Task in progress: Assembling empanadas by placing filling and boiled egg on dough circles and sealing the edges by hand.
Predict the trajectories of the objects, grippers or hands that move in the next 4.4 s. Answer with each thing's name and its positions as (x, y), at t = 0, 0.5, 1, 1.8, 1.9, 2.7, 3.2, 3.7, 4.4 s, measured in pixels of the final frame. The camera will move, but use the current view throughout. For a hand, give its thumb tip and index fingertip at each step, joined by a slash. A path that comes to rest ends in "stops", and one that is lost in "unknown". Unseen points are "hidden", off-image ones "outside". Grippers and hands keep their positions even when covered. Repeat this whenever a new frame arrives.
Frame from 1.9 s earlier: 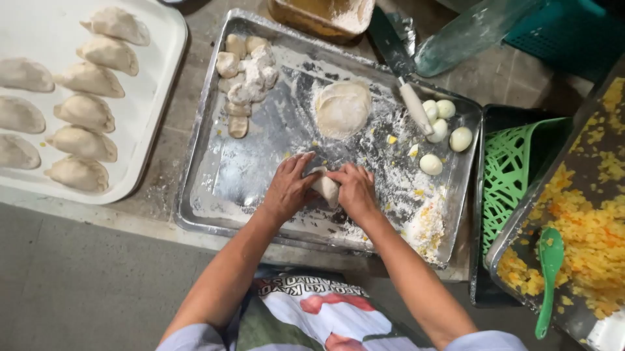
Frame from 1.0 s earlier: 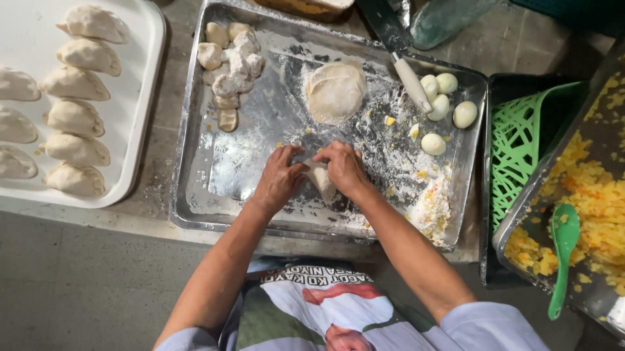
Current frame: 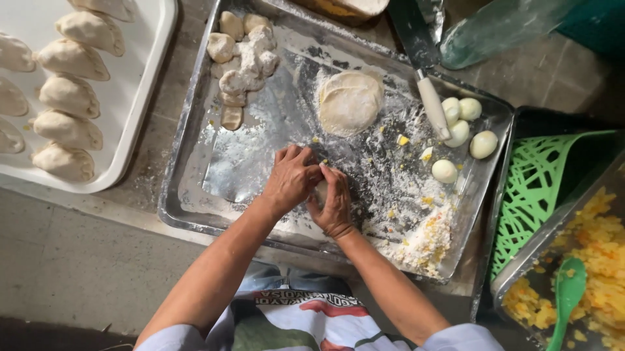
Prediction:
folded empanada: (320, 190) (342, 171) (61, 50) outside outside hidden hidden hidden hidden
empanada dough wrapper: (350, 101) (350, 101) (350, 101) (350, 101) (350, 101) (350, 101) (356, 103) (380, 100) (340, 183)
left hand: (319, 182)/(312, 180) (280, 176)/(277, 149) (50, 165)/(43, 145) (234, 131)/(235, 115) (281, 139)/(285, 126) (373, 138)/(381, 125) (339, 99)/(334, 92) (380, 86)/(388, 75) (321, 183)/(324, 170)
right hand: (311, 195)/(321, 164) (357, 162)/(350, 153) (51, 59)/(28, 26) (251, 101)/(248, 88) (306, 142)/(300, 131) (423, 173)/(423, 165) (388, 156)/(386, 146) (321, 170)/(322, 155) (412, 147)/(419, 135)

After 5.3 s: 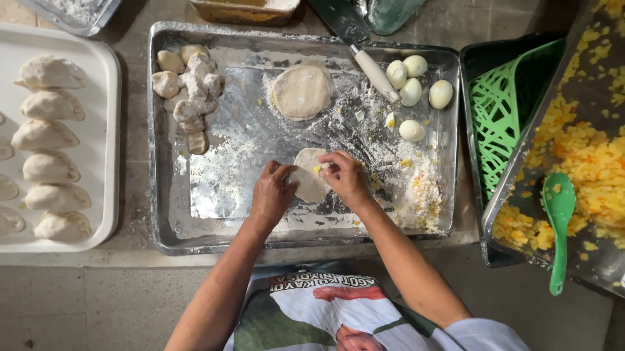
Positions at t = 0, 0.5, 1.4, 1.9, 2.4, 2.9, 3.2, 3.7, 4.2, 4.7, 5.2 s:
small piece of boiled egg: (319, 169) (311, 170) (293, 172) (291, 175) (294, 172) (316, 173) (312, 164) stops
left hand: (295, 185)/(295, 171) (321, 178)/(322, 172) (296, 176)/(294, 163) (294, 181)/(293, 168) (298, 177)/(295, 165) (316, 179)/(318, 163) (314, 182)/(313, 161) (303, 180)/(299, 163) (301, 178)/(297, 159) (299, 179)/(297, 160) (297, 182)/(295, 162)
right hand: (326, 172)/(318, 162) (358, 152)/(354, 145) (330, 166)/(326, 163) (356, 120)/(356, 116) (320, 172)/(316, 168) (347, 166)/(337, 157) (346, 163)/(337, 159) (328, 190)/(322, 184) (333, 174)/(323, 163) (334, 178)/(321, 166) (336, 178)/(325, 166)

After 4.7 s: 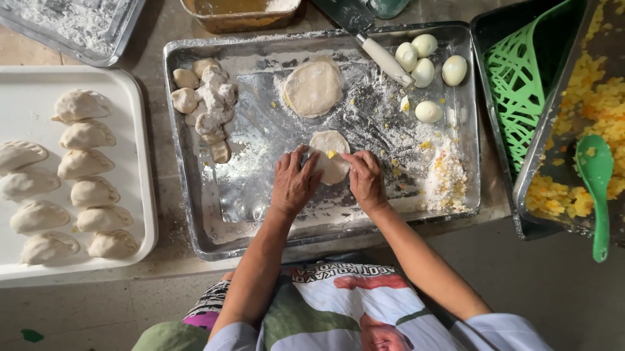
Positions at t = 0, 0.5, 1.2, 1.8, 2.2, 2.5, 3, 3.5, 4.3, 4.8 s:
green plastic spoon: (597, 181) (597, 181) (597, 181) (597, 181) (597, 181) (597, 177) outside (604, 156) outside (560, 180)
left hand: (322, 171)/(318, 152) (320, 175)/(316, 155) (322, 172)/(317, 154) (325, 171)/(318, 155) (353, 156)/(352, 139) (513, 198)/(527, 176) (544, 190)/(555, 163) (527, 189)/(540, 151) (528, 187)/(540, 149) (523, 165)/(531, 152)
right hand: (355, 166)/(341, 156) (357, 166)/(345, 155) (358, 166)/(347, 156) (356, 168)/(346, 159) (461, 183)/(456, 169) (601, 211)/outside outside (623, 201)/(620, 176) outside (576, 212)/(577, 193)

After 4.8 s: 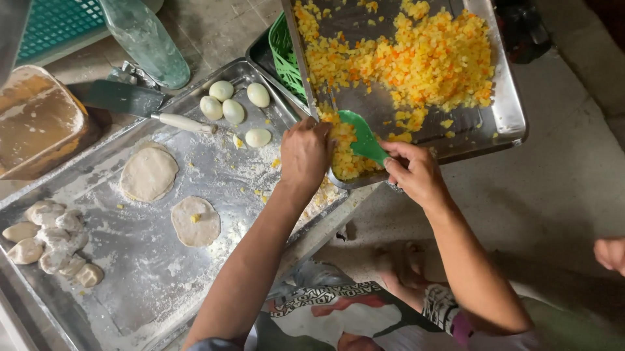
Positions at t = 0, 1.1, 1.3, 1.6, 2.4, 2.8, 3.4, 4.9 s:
green plastic spoon: (366, 141) (380, 133) (372, 130) (299, 158) (229, 200) (227, 191) (352, 124) (350, 123)
spoonful of diced yellow filling: (343, 135) (356, 121) (348, 117) (272, 151) hidden hidden hidden (200, 217)
left hand: (333, 145)/(330, 133) (318, 108)/(325, 105) (276, 140)/(274, 131) (197, 214)/(194, 208) (221, 206)/(216, 199) (212, 214)/(208, 217) (209, 216)/(204, 198) (217, 246)/(203, 240)
right hand: (387, 161)/(381, 145) (403, 152)/(396, 137) (395, 149)/(389, 132) (322, 175)/(318, 155) (239, 207)/(232, 196) (248, 198)/(238, 189) (373, 140)/(368, 124) (217, 232)/(219, 233)

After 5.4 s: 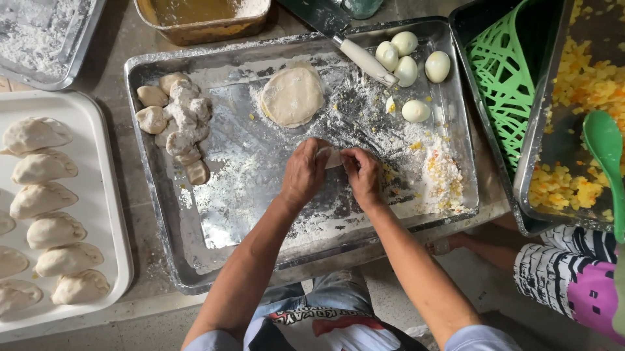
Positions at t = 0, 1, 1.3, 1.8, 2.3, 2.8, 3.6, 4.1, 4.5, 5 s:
left hand: (330, 152)/(328, 150) (316, 142)/(316, 126) (313, 147)/(315, 125) (312, 147)/(307, 136) (310, 147)/(309, 147) (338, 165)/(339, 144) (338, 172)/(339, 160) (333, 176)/(338, 150) (334, 176)/(323, 149) (336, 176)/(317, 149)
right hand: (341, 157)/(339, 155) (326, 161)/(321, 142) (324, 158)/(326, 138) (316, 156)/(317, 140) (314, 158)/(320, 139) (363, 171)/(349, 162) (361, 177)/(348, 165) (357, 173)/(345, 161) (355, 165)/(338, 158) (354, 161)/(335, 152)

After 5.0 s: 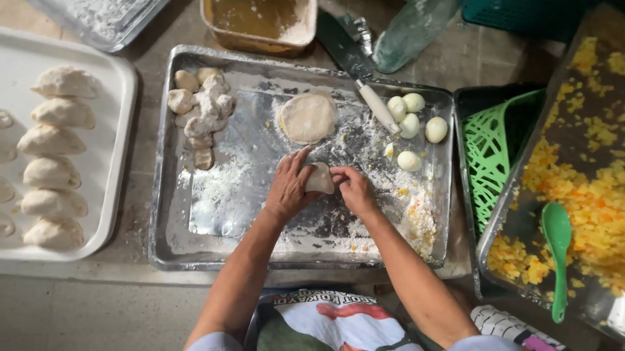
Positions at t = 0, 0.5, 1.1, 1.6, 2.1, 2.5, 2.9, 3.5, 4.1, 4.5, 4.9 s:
empanada dough wrapper: (318, 178) (317, 181) (318, 184) (317, 185) (316, 188) (314, 189) (307, 185) (307, 188) (319, 173) (237, 165) (46, 111)
left hand: (327, 195)/(316, 167) (320, 194)/(313, 168) (314, 192)/(312, 170) (309, 192)/(307, 175) (304, 192)/(303, 183) (302, 190)/(301, 186) (296, 191)/(299, 179) (305, 182)/(298, 183) (264, 181)/(255, 153) (190, 197)/(183, 181) (61, 203)/(58, 189)
right hand: (346, 186)/(331, 174) (345, 179)/(327, 171) (341, 177)/(319, 172) (337, 174)/(316, 175) (328, 174)/(312, 180) (319, 170)/(307, 177) (311, 193)/(307, 170) (299, 195)/(304, 171) (329, 164)/(325, 155) (237, 149)/(231, 147) (33, 110)/(21, 100)

